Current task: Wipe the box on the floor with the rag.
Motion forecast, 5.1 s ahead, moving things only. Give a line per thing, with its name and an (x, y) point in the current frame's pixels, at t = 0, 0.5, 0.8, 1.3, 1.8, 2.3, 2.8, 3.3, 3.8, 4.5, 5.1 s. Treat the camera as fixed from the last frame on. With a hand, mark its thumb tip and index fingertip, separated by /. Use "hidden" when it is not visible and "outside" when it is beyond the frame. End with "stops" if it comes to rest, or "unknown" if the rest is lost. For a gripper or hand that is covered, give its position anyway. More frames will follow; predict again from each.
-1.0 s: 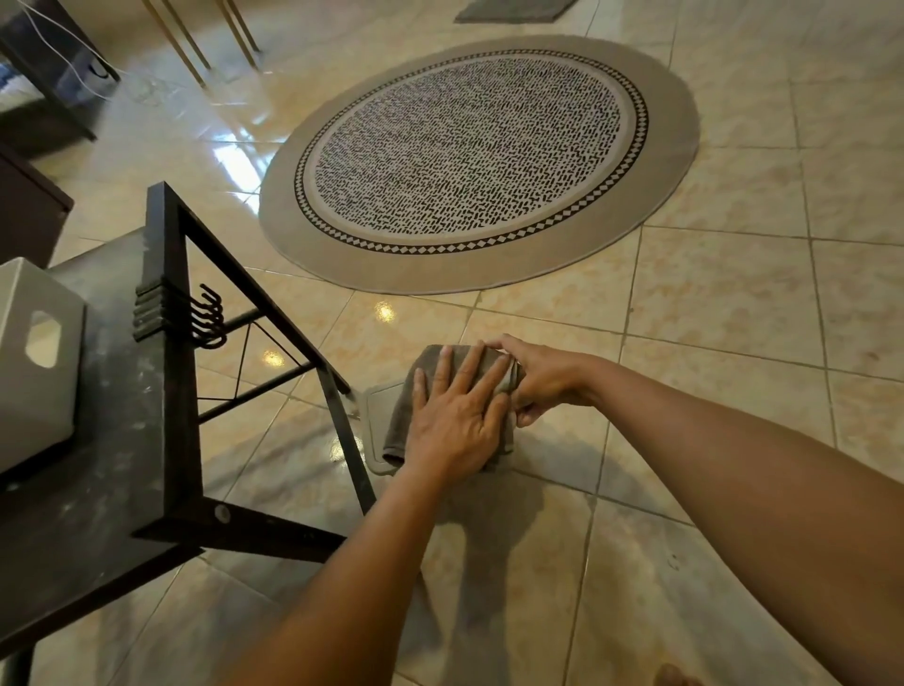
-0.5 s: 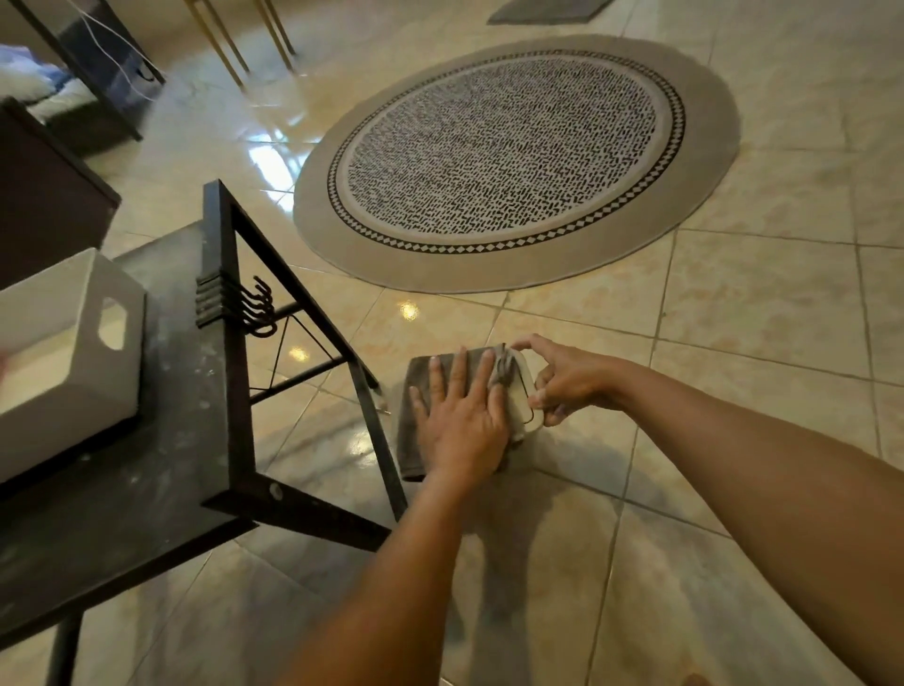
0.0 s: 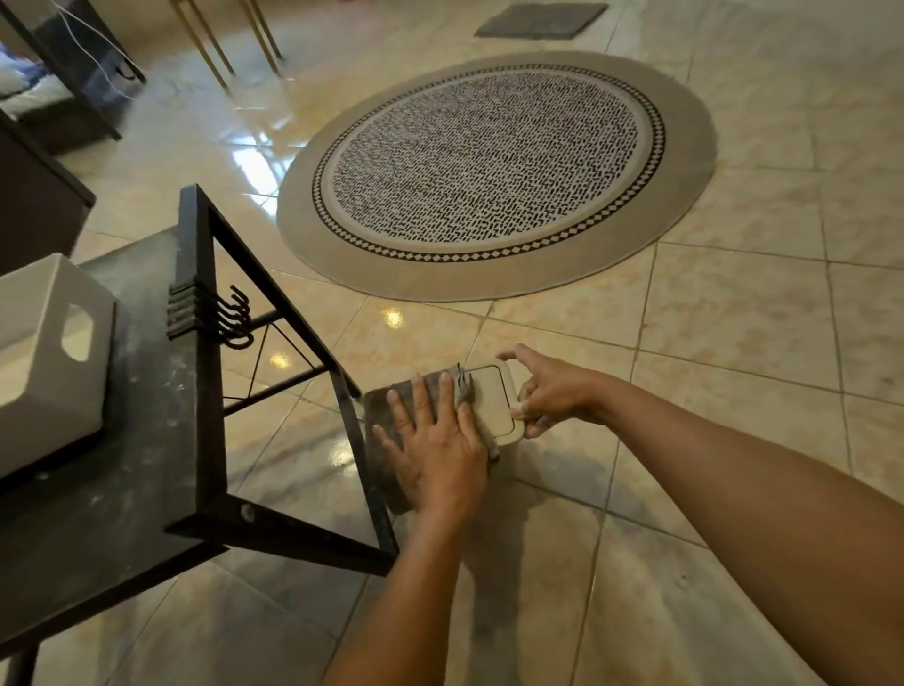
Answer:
gray folded rag: (421, 436) (443, 404) (452, 394) (466, 404) (473, 398) (450, 398) (487, 461) (461, 418) (453, 430) (463, 422) (488, 400)
beige lidded plastic box: (466, 413) (506, 424) (511, 419) (510, 434) (509, 440) (501, 430) (485, 397) (502, 425) (485, 411) (486, 404) (486, 467)
left hand: (462, 406)/(441, 369) (485, 391)/(481, 353) (485, 385)/(482, 348) (509, 400)/(504, 360) (522, 385)/(515, 345) (481, 374)/(469, 338) (549, 462)/(543, 414) (493, 402)/(479, 363) (504, 399)/(488, 361) (516, 384)/(492, 350) (450, 353)/(448, 358)
right hand: (516, 414)/(491, 359) (548, 396)/(532, 378) (540, 408)/(519, 351) (538, 399)/(506, 345) (534, 398)/(503, 331) (527, 399)/(502, 335) (530, 396)/(501, 338) (526, 400)/(502, 342) (525, 403)/(497, 336) (535, 399)/(500, 335) (532, 360)/(522, 318)

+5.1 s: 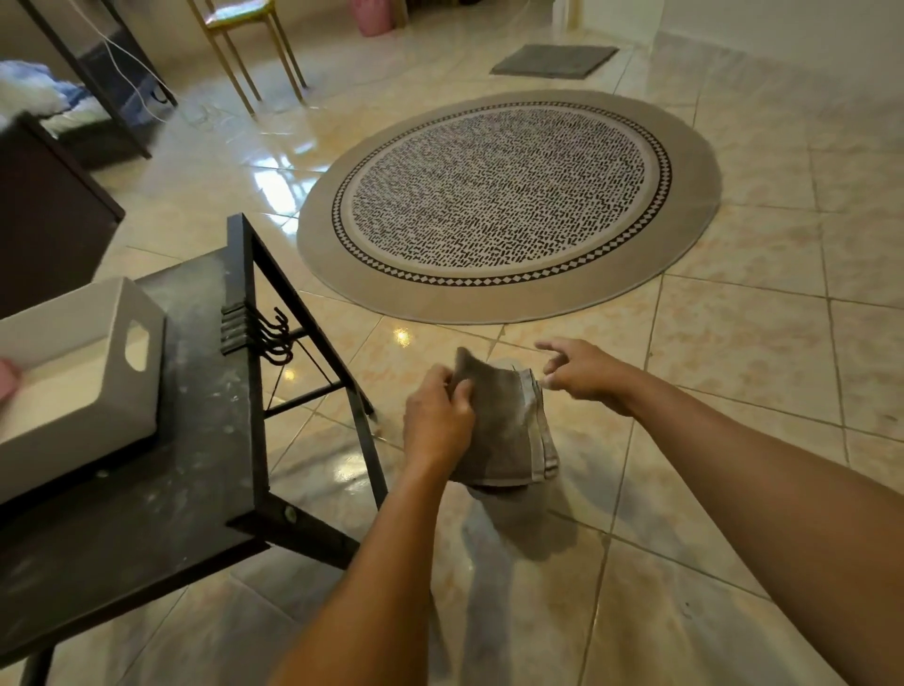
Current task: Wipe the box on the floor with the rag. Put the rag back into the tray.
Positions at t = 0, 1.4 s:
gray folded rag: (501, 421) (0, 385)
left hand: (467, 376)/(465, 380) outside
right hand: (543, 385)/(533, 345) (0, 330)/outside

